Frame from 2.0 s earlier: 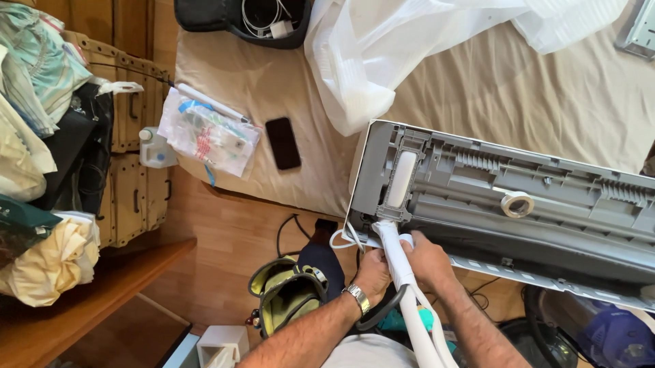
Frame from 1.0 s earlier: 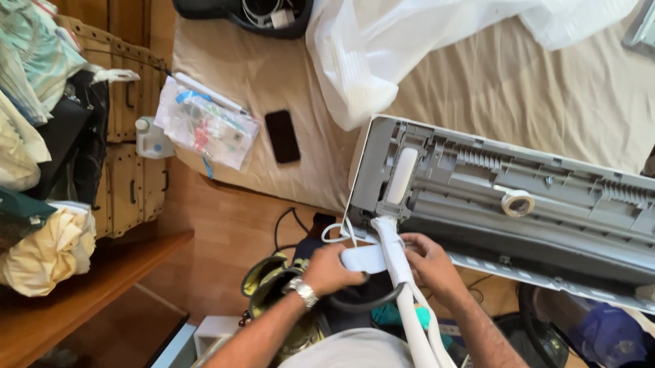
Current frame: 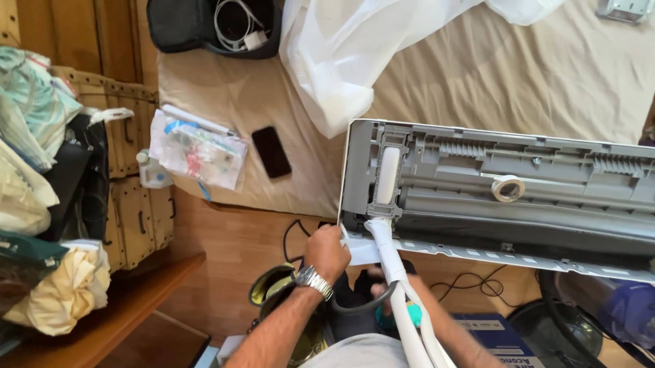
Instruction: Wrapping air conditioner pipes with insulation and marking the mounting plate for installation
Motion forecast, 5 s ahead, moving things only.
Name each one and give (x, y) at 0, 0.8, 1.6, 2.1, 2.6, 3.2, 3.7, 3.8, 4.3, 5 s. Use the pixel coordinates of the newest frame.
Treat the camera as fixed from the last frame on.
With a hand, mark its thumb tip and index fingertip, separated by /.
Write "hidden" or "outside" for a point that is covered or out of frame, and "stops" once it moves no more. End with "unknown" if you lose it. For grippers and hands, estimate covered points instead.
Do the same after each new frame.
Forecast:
wide white wrapping tape roll: (344, 248) (358, 224) (346, 191) hidden hidden (405, 227) (433, 262) (427, 273) (375, 273) (370, 257)
left hand: (340, 244)/(338, 245) (354, 225)/(351, 226) (365, 189)/(349, 191) (427, 221)/(412, 211) (428, 223)/(413, 218) (375, 249)/(376, 245) (395, 264)/(393, 255) (396, 268)/(392, 257) (391, 287)/(375, 271) (386, 270)/(370, 250)
right hand: (371, 293)/(373, 293) (395, 281)/(397, 286) (390, 242)/(399, 228) (386, 255)/(378, 251) (398, 238)/(407, 224) (397, 232)/(413, 235) (423, 259)/(424, 255) (422, 265)/(415, 261) (404, 290)/(400, 288) (406, 244)/(406, 241)

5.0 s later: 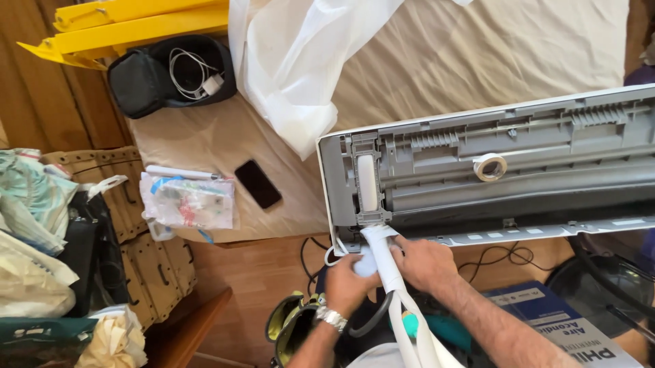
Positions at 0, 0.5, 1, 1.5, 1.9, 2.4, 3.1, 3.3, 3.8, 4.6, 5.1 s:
wide white wrapping tape roll: (363, 267) (333, 241) (320, 231) (318, 232) hidden hidden (408, 268) (405, 273) (341, 270) hidden hidden
left hand: (380, 277)/(363, 260) (350, 252)/(341, 234) (336, 243)/(330, 227) (332, 245)/(330, 224) (415, 246)/(417, 235) (416, 260)/(418, 238) (395, 279)/(398, 267) (400, 279)/(397, 265) (353, 285)/(354, 272) (414, 256)/(407, 254) (422, 265)/(417, 245)
right hand: (393, 247)/(395, 242) (388, 255)/(388, 257) (363, 260)/(386, 241) (372, 263)/(388, 237) (374, 259)/(369, 249) (404, 239)/(392, 250) (405, 253)/(399, 273) (404, 257)/(385, 277) (385, 286)/(377, 285) (411, 273)/(390, 278) (392, 246)/(379, 252)

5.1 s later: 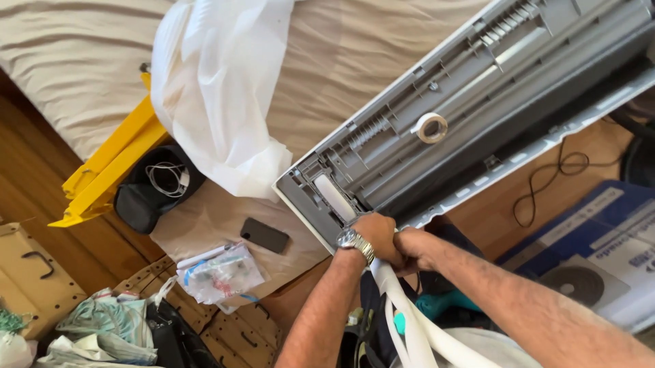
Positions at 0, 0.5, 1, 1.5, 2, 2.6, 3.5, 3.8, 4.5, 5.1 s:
wide white wrapping tape roll: hidden hidden (353, 290) (387, 230) (402, 242) (407, 249) (486, 103) (489, 112) (495, 115) (495, 115)
narrow adhesive tape roll: (431, 128) (431, 128) (431, 128) (431, 128) (431, 128) (431, 128) (431, 128) (431, 128) (371, 220) (345, 276)
left hand: (398, 255)/(391, 236) (399, 292)/(393, 271) (359, 303)/(349, 291) (378, 254)/(367, 248) (403, 263)/(386, 234) (380, 243)/(387, 252) (383, 242)/(373, 257) (399, 258)/(357, 247) (424, 287)/(395, 302) (431, 282)/(423, 281)
right hand: (384, 242)/(381, 250) (382, 262)/(383, 282) (368, 274)/(364, 274) (366, 285)/(372, 286) (389, 247)/(389, 240) (385, 249)/(388, 237) (478, 112)/(495, 89) (460, 119)/(480, 97) (375, 236)/(380, 225) (348, 284)/(328, 291)

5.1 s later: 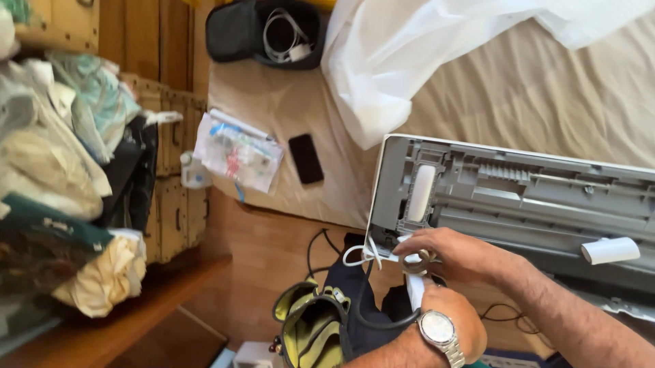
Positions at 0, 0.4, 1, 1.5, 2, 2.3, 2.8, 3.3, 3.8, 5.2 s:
narrow adhesive tape roll: (414, 260) (416, 258) (421, 259) (439, 273) (405, 297) (378, 271) (468, 278) (452, 310) (421, 265) (444, 245)
left hand: (474, 326)/(454, 317) (480, 320)/(446, 334) (401, 295)/(415, 271) (410, 287)/(413, 262) (410, 306)/(413, 304) (381, 270)/(385, 273) (466, 280)/(460, 276) (440, 318)/(437, 307) (416, 263)/(417, 265) (450, 243)/(447, 251)
right hand: (421, 269)/(395, 258) (408, 273)/(393, 259) (422, 271)/(405, 252) (452, 276)/(429, 255) (422, 314)/(441, 267) (432, 313)/(428, 279) (463, 288)/(466, 283) (441, 318)/(436, 310) (461, 303)/(459, 281) (476, 283)/(470, 272)

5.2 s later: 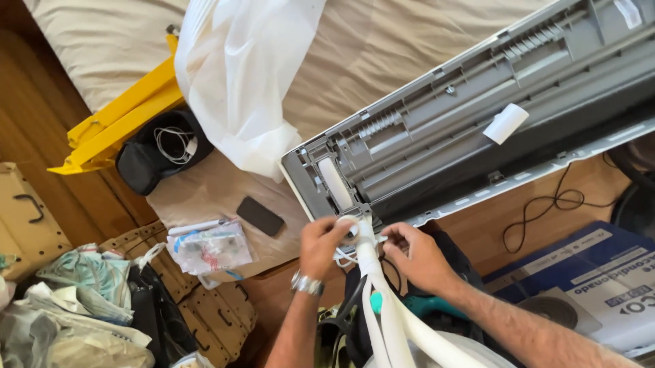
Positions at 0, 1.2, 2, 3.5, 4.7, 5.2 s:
wide white wrapping tape roll: (506, 124) (506, 124) (506, 124) (506, 124) (451, 179) (251, 305)
narrow adhesive tape roll: (348, 229) (346, 252) (406, 252) (394, 251) (468, 224) (252, 347)
left hand: (350, 225)/(355, 231) (341, 251)/(346, 256) (361, 255)/(368, 249) (381, 236)/(381, 248) (320, 303)/(332, 283) outside/(214, 338)
right hand: (385, 243)/(381, 235) (398, 258)/(388, 245) (410, 252)/(399, 247) (387, 244)/(389, 248) (431, 241)/(436, 189) outside/(238, 324)

